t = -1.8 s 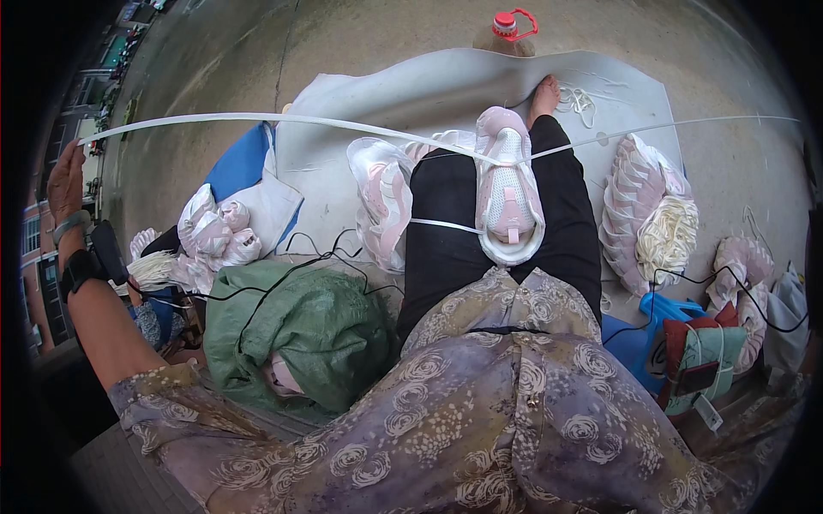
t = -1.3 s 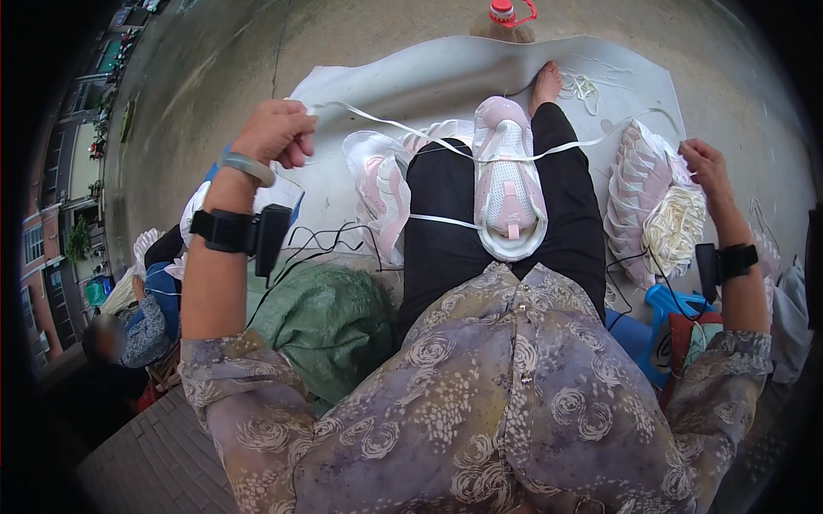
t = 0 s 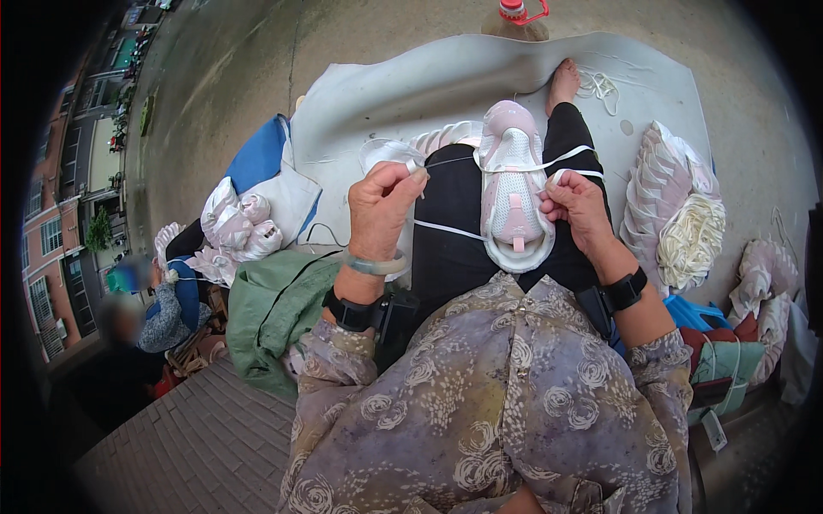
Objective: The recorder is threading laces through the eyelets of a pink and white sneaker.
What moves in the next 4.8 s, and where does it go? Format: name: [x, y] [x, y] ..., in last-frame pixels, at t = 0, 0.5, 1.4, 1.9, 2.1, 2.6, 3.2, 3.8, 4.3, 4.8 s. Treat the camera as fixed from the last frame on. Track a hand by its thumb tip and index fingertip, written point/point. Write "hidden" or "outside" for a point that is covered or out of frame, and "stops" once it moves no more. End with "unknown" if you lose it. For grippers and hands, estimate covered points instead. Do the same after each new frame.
white shoelace: [512, 170] [512, 172] [514, 172] [509, 171] [509, 168] [507, 174] [506, 176] [533, 172] [528, 175] [522, 171]
left hand: [425, 179]/[423, 186] [485, 173]/[489, 180] [489, 171]/[481, 174] [498, 171]/[496, 168] [502, 167]/[496, 164] [505, 193]/[496, 171] [498, 185]/[501, 175] [495, 179]/[488, 148] [486, 157]/[478, 135] [499, 161]/[497, 157]
right hand: [549, 184]/[550, 189] [541, 168]/[539, 170] [539, 184]/[546, 181] [522, 188]/[514, 166] [522, 186]/[515, 164] [515, 186]/[511, 178] [511, 183]/[513, 176] [650, 252]/[653, 256] [613, 224]/[616, 212] [543, 202]/[547, 189]

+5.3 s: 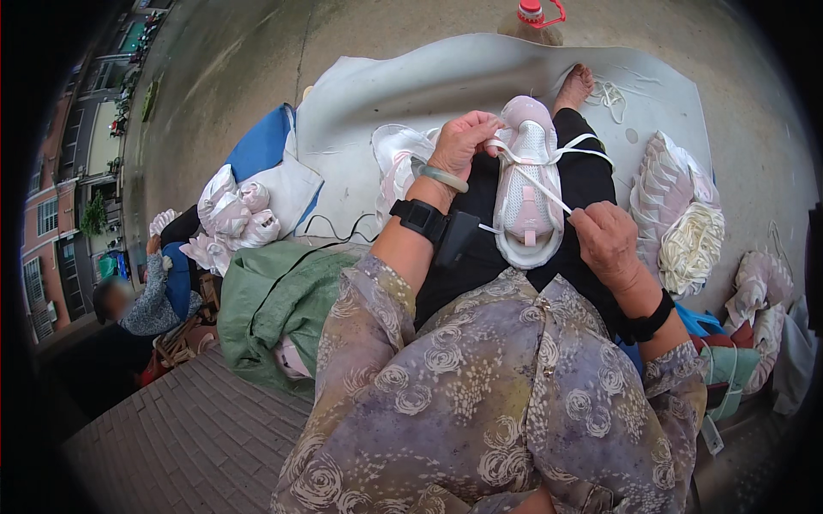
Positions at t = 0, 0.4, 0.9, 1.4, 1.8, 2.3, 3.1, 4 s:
white shoelace: [530, 164] [532, 170] [529, 162] [542, 166] [552, 156] [529, 168] [534, 171] [536, 176]
left hand: [495, 121]/[500, 123] [510, 133]/[514, 140] [528, 167]/[511, 141] [536, 178]/[519, 132] [540, 176]/[536, 172] [360, 207]/[358, 214] [155, 275]/[170, 283] [216, 274]/[217, 264]
right hand: [578, 224]/[576, 218] [649, 306]/[652, 297] [528, 194]/[545, 148] [550, 191]/[554, 167] [555, 182]/[551, 179] [541, 196]/[550, 162] [551, 155]/[551, 158] [607, 227]/[611, 224]

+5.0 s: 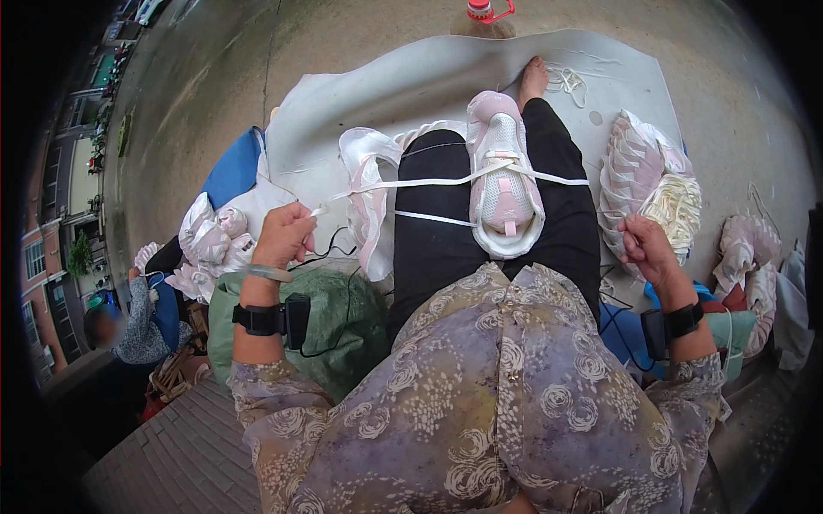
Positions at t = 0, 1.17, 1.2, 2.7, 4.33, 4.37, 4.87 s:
left hand: [307, 225]/[306, 233] [449, 160]/[451, 168] [452, 162]/[453, 171] [470, 164]/[469, 174] [483, 179]/[483, 170] [484, 179]/[484, 169] [471, 173]/[466, 158]
right hand: [632, 215]/[625, 228] [534, 166]/[535, 161] [533, 166]/[535, 161] [520, 166]/[525, 161] [496, 178]/[497, 172] [499, 180]/[500, 174] [626, 253]/[628, 249]

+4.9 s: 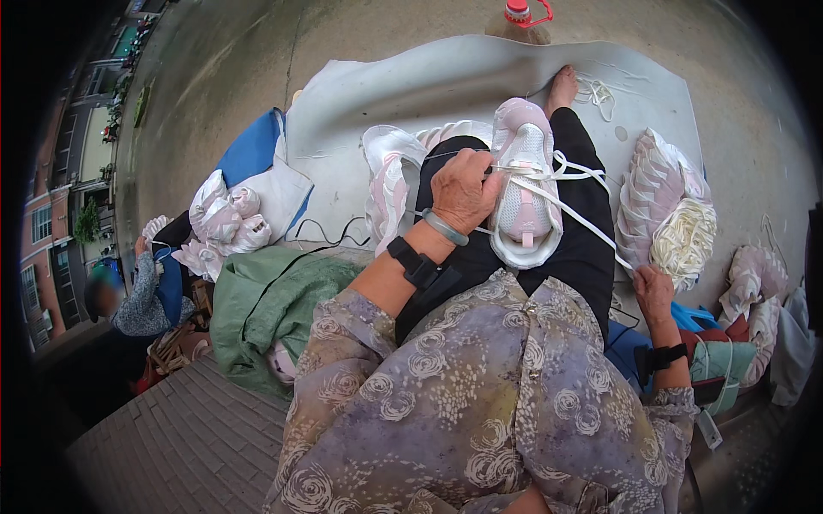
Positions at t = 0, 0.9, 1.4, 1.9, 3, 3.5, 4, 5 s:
white shoelace: [530, 173] [523, 173] [528, 174] [527, 173] [552, 172] [527, 179] [518, 175] [528, 178]
left hand: [499, 178]/[495, 163] [471, 159]/[468, 156] [499, 139]/[495, 169] [504, 165]/[494, 168] [535, 188]/[531, 179] [318, 198]/[314, 196] [478, 183]/[475, 170] [423, 237]/[413, 239]
right hand: [640, 274]/[642, 271] [563, 209]/[565, 202] [613, 233]/[614, 229] [638, 249]/[640, 252] [549, 204]/[547, 177] [541, 206]/[547, 172] [549, 170]/[544, 152] [560, 164]/[553, 156]

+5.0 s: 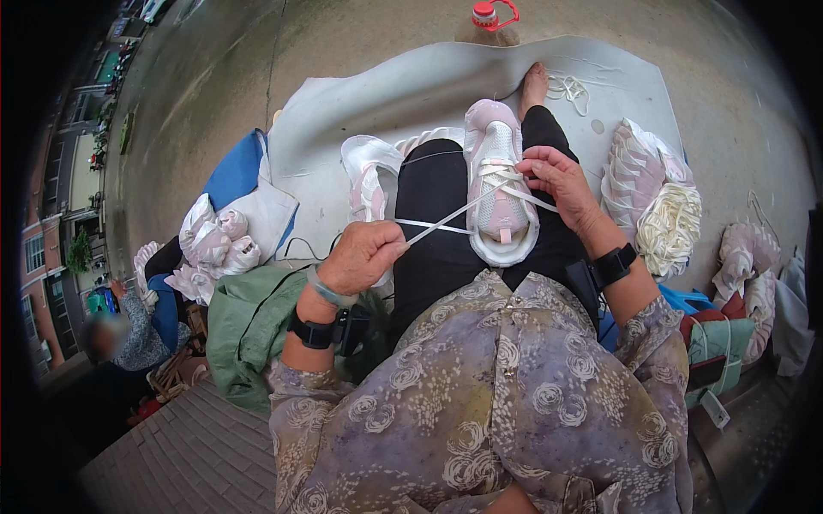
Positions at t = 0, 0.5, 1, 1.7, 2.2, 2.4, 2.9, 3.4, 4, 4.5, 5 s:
left hand: [403, 245]/[394, 249] [284, 239]/[289, 230] [218, 265]/[217, 266] [230, 230]/[232, 227] [232, 141]/[229, 148] [367, 141]/[361, 159] [467, 188]/[472, 197] [467, 193]/[468, 196] [475, 186]/[474, 191] [474, 181]/[475, 182] [482, 185]/[480, 183]
right hand: [533, 162]/[526, 155] [631, 226]/[632, 218] [746, 243]/[746, 232] [730, 224]/[734, 228] [737, 120]/[737, 119] [668, 155]/[668, 159] [548, 182]/[548, 182] [532, 184]/[534, 185] [532, 192]/[543, 192] [541, 193]/[547, 193] [551, 192]/[558, 192]

